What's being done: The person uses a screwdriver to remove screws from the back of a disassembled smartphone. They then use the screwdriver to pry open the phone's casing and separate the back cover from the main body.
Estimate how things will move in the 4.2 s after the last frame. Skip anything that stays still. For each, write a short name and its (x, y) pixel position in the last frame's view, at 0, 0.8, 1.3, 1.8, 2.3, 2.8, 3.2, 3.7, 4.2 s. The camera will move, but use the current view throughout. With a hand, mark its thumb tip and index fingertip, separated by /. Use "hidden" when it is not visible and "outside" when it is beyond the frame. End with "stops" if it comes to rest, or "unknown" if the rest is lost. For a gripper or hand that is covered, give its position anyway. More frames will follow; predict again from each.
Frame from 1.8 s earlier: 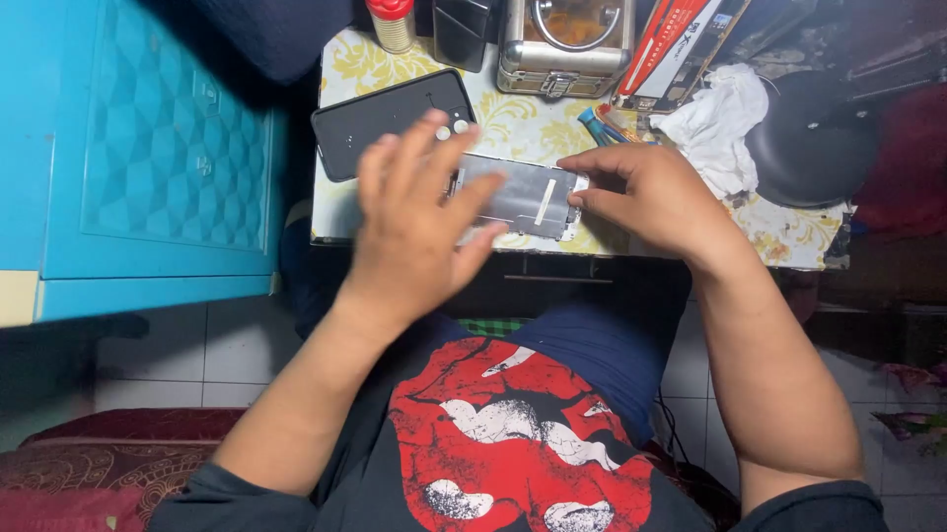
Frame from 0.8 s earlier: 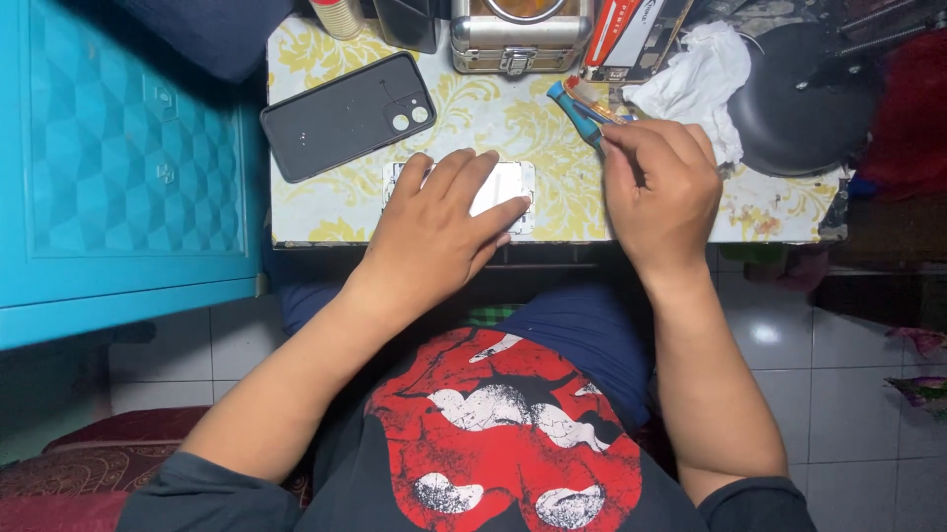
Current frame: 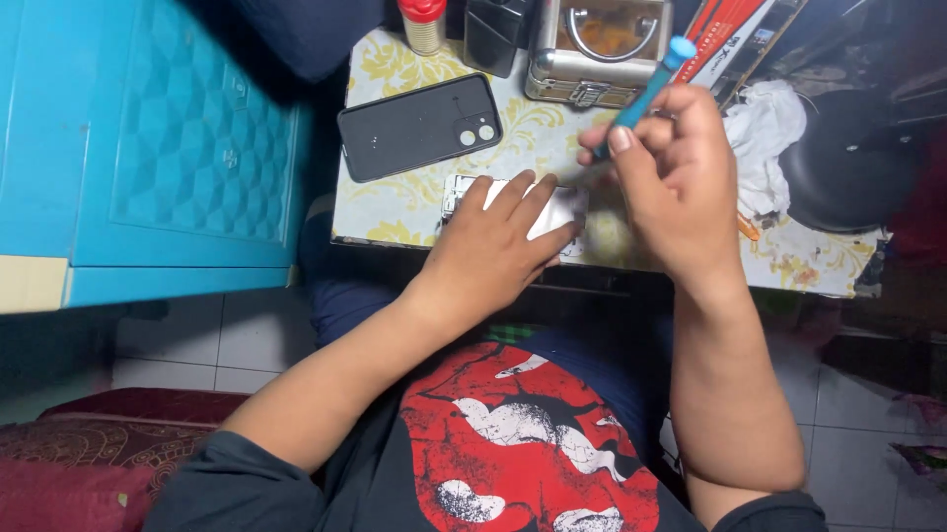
blue precision screwdriver: (633, 112) (448, 65) (610, 97) (666, 193) (657, 196) (667, 194) (654, 193) stops
left hand: (551, 254)/(577, 225) (552, 266)/(539, 249) (571, 251)/(554, 236) (591, 232)/(573, 232) (589, 227)/(572, 232) (580, 228)/(566, 235) (578, 231)/(567, 236) stops
right hand: (618, 132)/(637, 117) (430, 91)/(455, 14) (580, 103)/(675, 53) (657, 196)/(735, 165) (643, 199)/(727, 164) (653, 195)/(745, 161) (634, 201)/(733, 163) stops

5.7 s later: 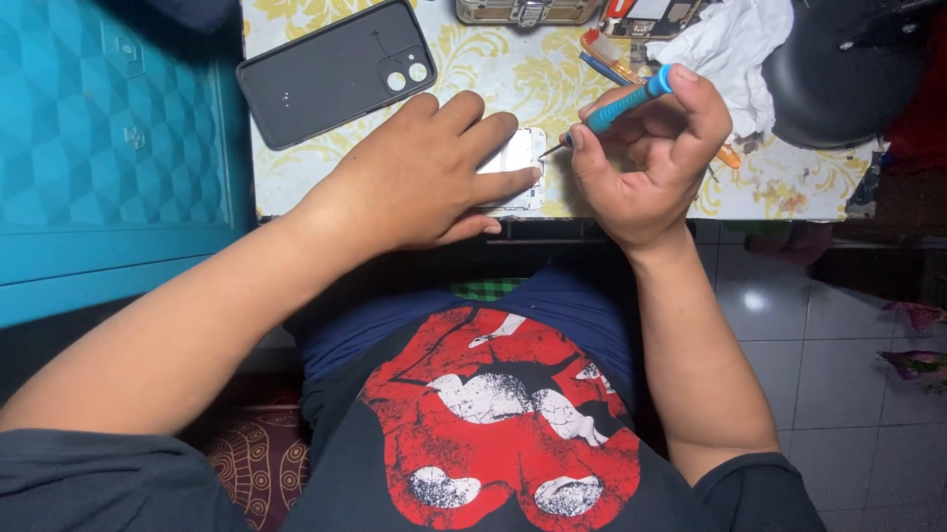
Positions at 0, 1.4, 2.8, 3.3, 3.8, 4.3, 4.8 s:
blue precision screwdriver: (611, 112) (550, 141) (547, 146) (721, 129) (636, 140) (665, 118) (655, 122)
left hand: (492, 225)/(530, 173) (497, 223)/(527, 166) (495, 217)/(522, 165) (493, 222)/(517, 151) unknown
right hand: (578, 130)/(671, 82) (542, 122)/(622, 92) (605, 111)/(614, 120) (698, 140)/(719, 105) (637, 138)/(593, 150) (641, 127)/(682, 68) (631, 132)/(733, 73)

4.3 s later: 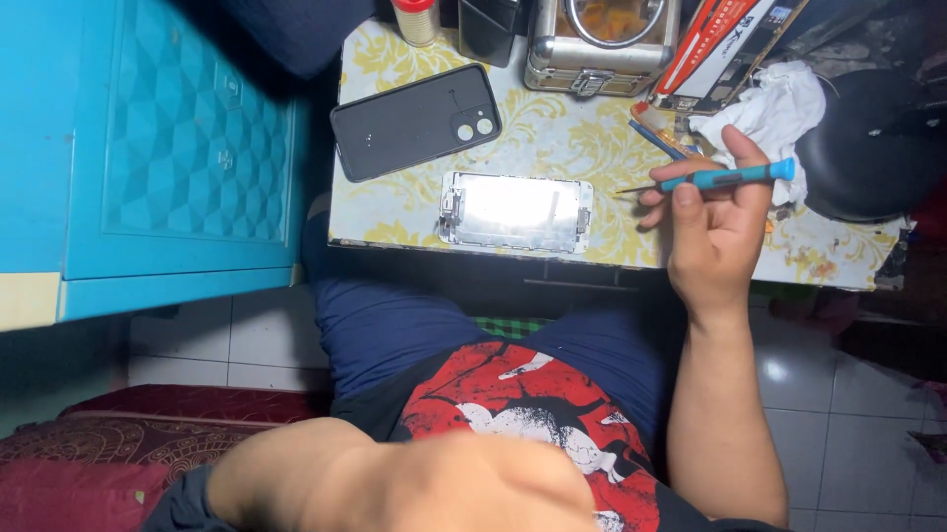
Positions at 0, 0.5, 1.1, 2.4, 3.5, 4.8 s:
blue precision screwdriver: (707, 179) (698, 181) (727, 171) (748, 241) (712, 220) (700, 220)
left hand: outside (434, 156)/(407, 100) (438, 117)/(425, 84) (555, 195)/(563, 207) (533, 171)/(558, 193) (515, 252)/(570, 216)
right hand: (685, 185)/(725, 138) (676, 188)/(772, 146) (707, 168)/(812, 139) (682, 219)/(916, 268) (647, 202)/(848, 233) (664, 222)/(774, 212)

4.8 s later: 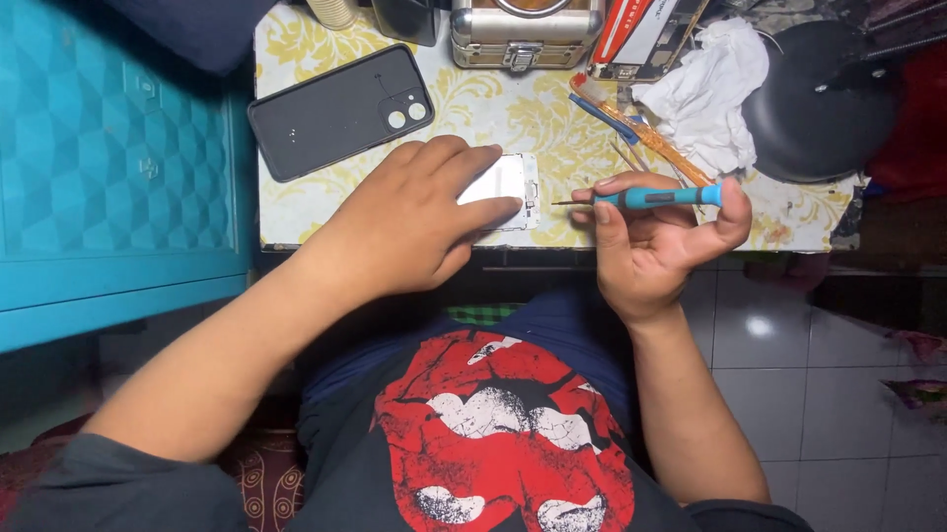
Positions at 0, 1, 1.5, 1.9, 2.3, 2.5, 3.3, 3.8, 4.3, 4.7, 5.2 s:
blue precision screwdriver: (641, 198) (655, 183) (609, 166) (629, 144) (631, 146) (626, 148) (609, 155) (588, 167) (577, 172) (546, 181) (534, 191)
left hand: (461, 244)/(511, 202) (481, 239)/(534, 197) (478, 241)/(531, 202) (482, 238)/(537, 198) (480, 241)/(534, 198) (476, 243)/(537, 199) (478, 242)/(529, 198) (473, 238)/(529, 203) (473, 242)/(532, 202) (475, 243)/(536, 198) (477, 246)/(526, 207)
right hand: (608, 202)/(712, 185) (625, 182)/(740, 161) (580, 180)/(663, 144) (601, 149)/(700, 114) (603, 149)/(702, 115) (598, 153)/(695, 118) (581, 168)/(671, 126) (562, 185)/(634, 140) (552, 189)/(617, 152) (534, 191)/(609, 167) (551, 178)/(610, 162)

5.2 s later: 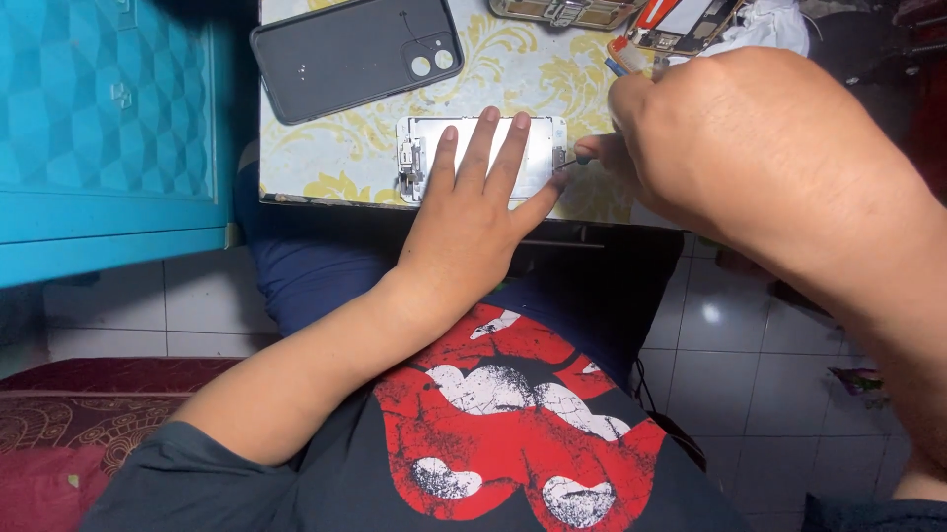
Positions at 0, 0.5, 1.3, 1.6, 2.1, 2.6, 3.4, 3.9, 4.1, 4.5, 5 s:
white phone screen assembly with metal backplate: (481, 158) (482, 158) (482, 157) (481, 158) (482, 158) (487, 156) (497, 157) (497, 160) (511, 169) (502, 173) (446, 179)
blue precision screwdriver: (583, 158) (565, 165) (574, 160) (567, 163) (566, 164) (715, 133) (645, 171) (631, 143) (633, 133) (664, 194) (620, 216)
left hand: (504, 214)/(562, 177) (503, 213)/(565, 172) (501, 214)/(560, 175) (502, 213)/(562, 171) (500, 216)/(555, 183) (498, 209)/(551, 176) (494, 206)/(544, 169) (484, 207)/(509, 93) (476, 196)/(525, 114) (460, 186)/(348, 61) (476, 197)/(464, 151)
right hand: (605, 146)/(670, 134) (652, 145)/(653, 146) (617, 144)/(653, 144) (655, 141)/(658, 153) (630, 141)/(663, 155) (711, 138)/(718, 108) (637, 177)/(625, 167) (580, 165)/(613, 166) (559, 175)/(620, 166) (589, 191)/(646, 209) (521, 212)/(586, 232)

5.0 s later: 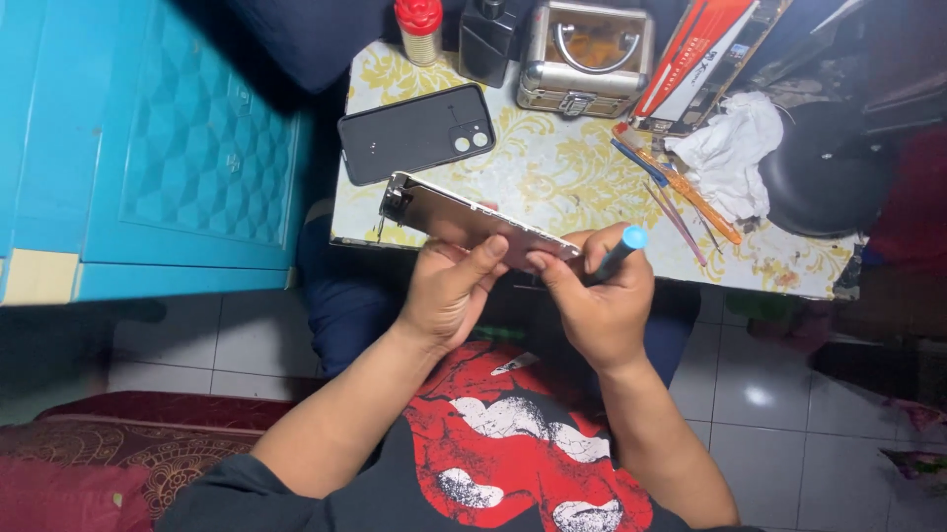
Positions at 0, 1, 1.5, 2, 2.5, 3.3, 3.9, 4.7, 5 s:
white phone screen assembly with metal backplate: (478, 226) (285, 249) (291, 239) (304, 236) (383, 200) (521, 161) (517, 162) stops
blue precision screwdriver: (617, 257) (396, 121) (392, 121) (394, 122) (527, 120) (631, 147) (625, 149) (639, 162) (637, 162)
left hand: (502, 242)/(493, 207) (312, 267)/(236, 239) (305, 247)/(306, 227) (314, 242)/(318, 214) (395, 207)/(399, 179) (547, 184)/(546, 155) (543, 181)/(540, 175) (542, 190)/(537, 186) (542, 190)/(537, 186)
right hand: (537, 253)/(590, 269) (384, 142)/(411, 75) (381, 144)/(404, 79) (381, 145)/(405, 87) (498, 130)/(581, 73) (613, 143)/(704, 107) (603, 146)/(694, 105) (611, 161)/(716, 128) (610, 162)/(712, 128)

